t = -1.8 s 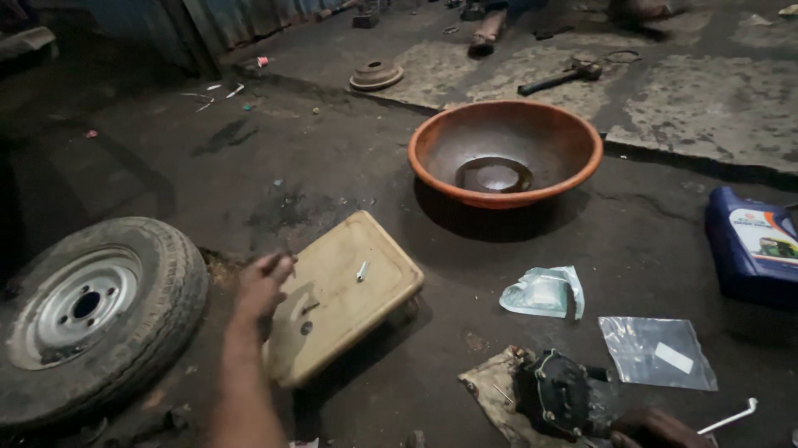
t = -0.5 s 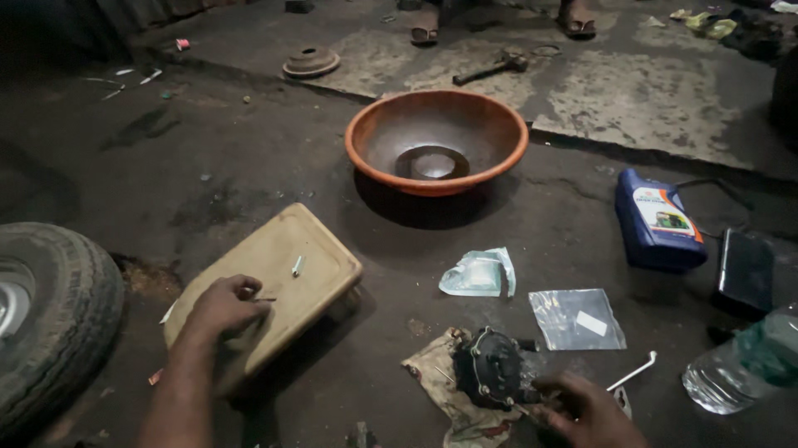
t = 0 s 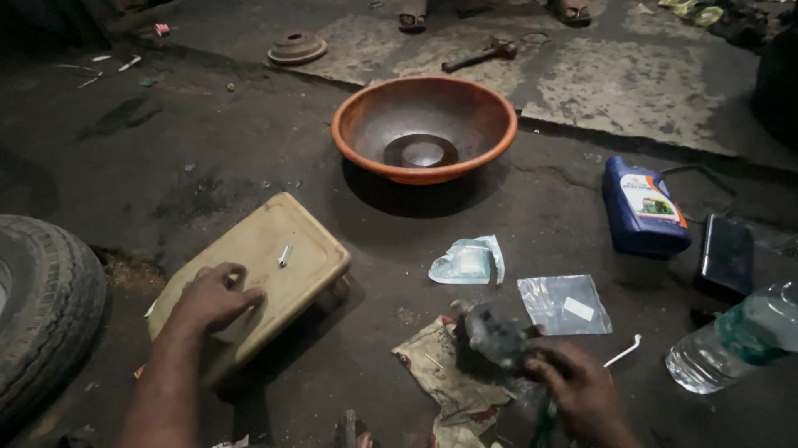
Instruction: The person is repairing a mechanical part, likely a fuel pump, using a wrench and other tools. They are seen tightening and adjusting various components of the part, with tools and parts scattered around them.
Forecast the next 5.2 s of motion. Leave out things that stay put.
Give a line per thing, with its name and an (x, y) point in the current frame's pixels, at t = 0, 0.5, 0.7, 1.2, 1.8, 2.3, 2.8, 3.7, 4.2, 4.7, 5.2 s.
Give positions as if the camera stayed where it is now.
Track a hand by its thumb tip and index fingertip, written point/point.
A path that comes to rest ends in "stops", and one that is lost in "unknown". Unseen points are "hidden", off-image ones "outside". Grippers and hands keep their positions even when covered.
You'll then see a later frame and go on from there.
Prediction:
round black fuel pump: (491, 339) (508, 321) (480, 335) (484, 360) (493, 358) (483, 331) (477, 346) (497, 362) stops
small silver spring: (286, 255) (286, 255) (286, 255) (286, 255) (286, 255) (286, 255) (286, 255) hidden hidden (349, 300) hidden
small black cap fitting: (232, 277) (275, 250) (279, 252) (261, 273) (235, 304) (235, 304) (235, 304) (214, 307) (217, 312) (224, 307) (371, 317)
left hand: (262, 296)/(241, 271) (289, 259)/(285, 245) (294, 263)/(289, 254) (302, 269)/(292, 257) (498, 374)/(477, 307) (482, 319)/(459, 311) (479, 338)/(450, 312) (227, 332)/(228, 294) (229, 332)/(221, 312) (229, 328)/(225, 304) (368, 336)/(378, 296)
right hand: (533, 366)/(530, 355) (526, 356)/(532, 338) (498, 377)/(498, 356) (484, 431)/(479, 406) (524, 395)/(534, 350) (531, 355)/(533, 336) (524, 367)/(520, 346) (261, 286)/(241, 262) (256, 302)/(250, 299) (348, 301)/(340, 289) (400, 284)/(365, 295)

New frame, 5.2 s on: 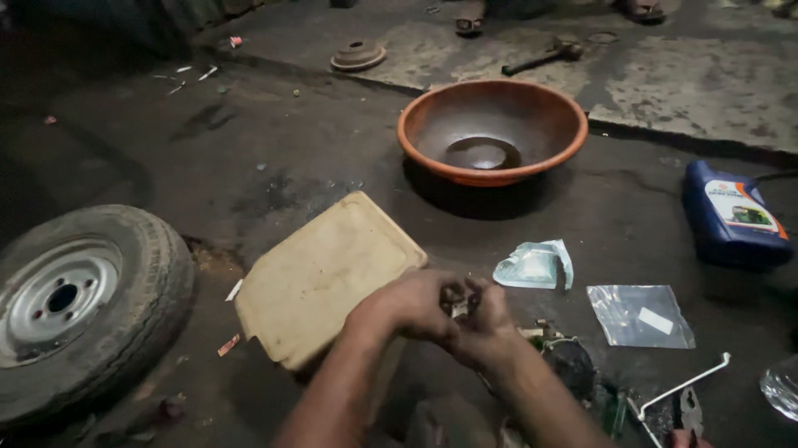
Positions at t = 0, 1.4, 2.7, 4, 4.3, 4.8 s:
round black fuel pump: (567, 368) (567, 368) (567, 368) (539, 316) (534, 322) (534, 328)
beige plastic stool: (329, 276) (366, 188) (433, 231) stops
small brass pin: hidden hidden hidden (638, 338) (628, 344) (608, 350)
left hand: (446, 325)/(453, 288) (269, 224)/(293, 215) (582, 312)/(566, 315) (569, 323)/(526, 281) (562, 325)/(522, 287) (562, 329)/(520, 292)
right hand: (475, 278)/(441, 286) (449, 207)/(431, 205) (637, 360)/(636, 317) (653, 349)/(641, 334) (642, 352)/(630, 335) (623, 361)/(613, 347)

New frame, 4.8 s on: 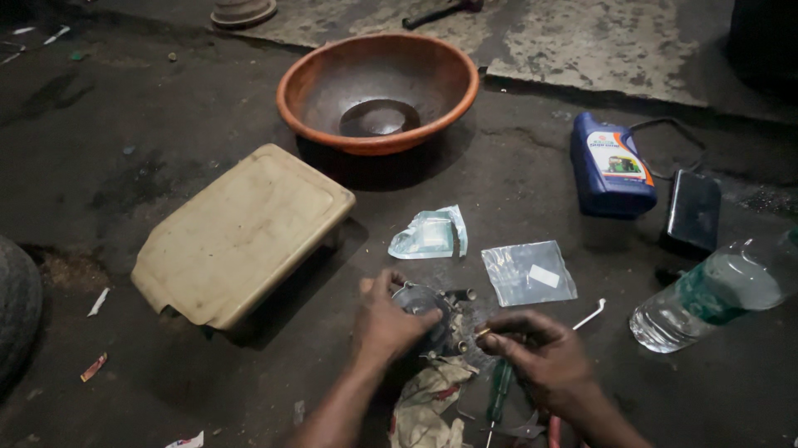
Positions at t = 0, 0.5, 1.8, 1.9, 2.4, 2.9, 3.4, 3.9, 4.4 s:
round black fuel pump: (421, 315) (424, 314) (414, 300) (415, 299) (436, 327) stops
dark hex key: hidden hidden hidden hidden (516, 314) (485, 334) stops
small brass pin: (483, 332) (466, 341) hidden hidden hidden hidden hidden hidden hidden
left hand: (439, 317)/(400, 281) (438, 314)/(395, 279) (428, 296)/(385, 272) (429, 296)/(387, 272) (446, 313)/(397, 282) (450, 316)/(397, 282) (451, 314)/(394, 278) (455, 312)/(399, 280) (451, 315)/(403, 280)
right hand: (496, 342)/(488, 328) (476, 351)/(471, 336) (474, 404)/(454, 395) (475, 405)/(451, 396) (529, 317)/(525, 289) (508, 327)/(503, 312) (511, 328)/(499, 313) (502, 335)/(497, 304) (514, 303)/(491, 297)

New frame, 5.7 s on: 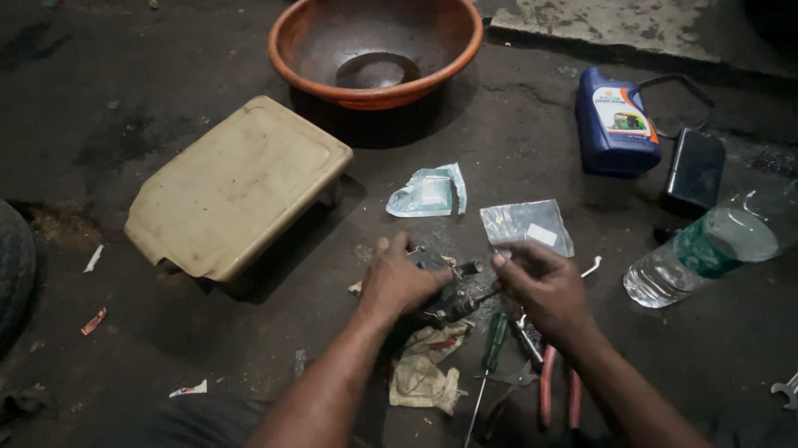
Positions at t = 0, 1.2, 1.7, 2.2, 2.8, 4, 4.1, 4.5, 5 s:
dark hex key: (489, 294) (485, 288) (493, 292) (497, 322) (485, 285) hidden hidden hidden (489, 297)
right hand: (506, 270)/(501, 260) (524, 270)/(497, 259) (515, 260)/(493, 242) (513, 337)/(473, 323) (488, 278)/(497, 303) (447, 250)/(444, 248) (468, 239)/(460, 225) (522, 292)/(509, 283) (501, 293)/(490, 302)

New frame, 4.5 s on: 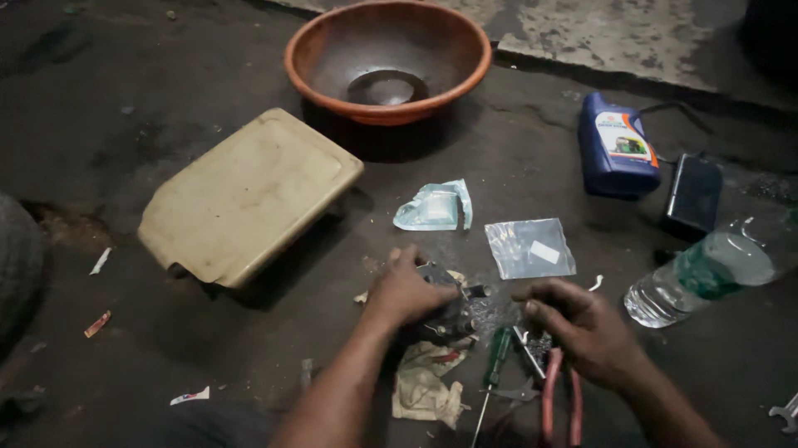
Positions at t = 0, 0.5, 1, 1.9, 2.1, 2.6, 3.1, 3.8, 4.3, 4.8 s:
green-handled screwdriver: (494, 373) (494, 373) (494, 373) (529, 303) outside hidden hidden hidden hidden hidden
right hand: (530, 310)/(517, 300) (509, 309)/(498, 318) (496, 329)/(493, 330) (549, 295)/(531, 285) (536, 289)/(523, 274) (524, 310)/(521, 260) (521, 317)/(509, 289) (515, 310)/(523, 303) (519, 323)/(522, 334) (516, 274)/(507, 260)

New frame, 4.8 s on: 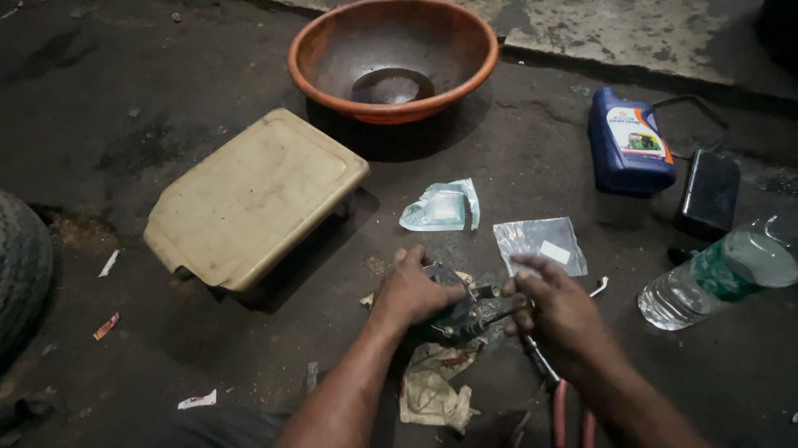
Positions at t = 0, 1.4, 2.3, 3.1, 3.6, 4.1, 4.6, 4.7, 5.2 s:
right hand: (522, 276)/(512, 261) (513, 309)/(523, 322) (501, 306)/(503, 302) (516, 315)/(527, 310) (517, 335)/(536, 343) (528, 295)/(516, 310) (527, 335)/(543, 349) (523, 329)/(527, 329) (528, 297)/(500, 297)

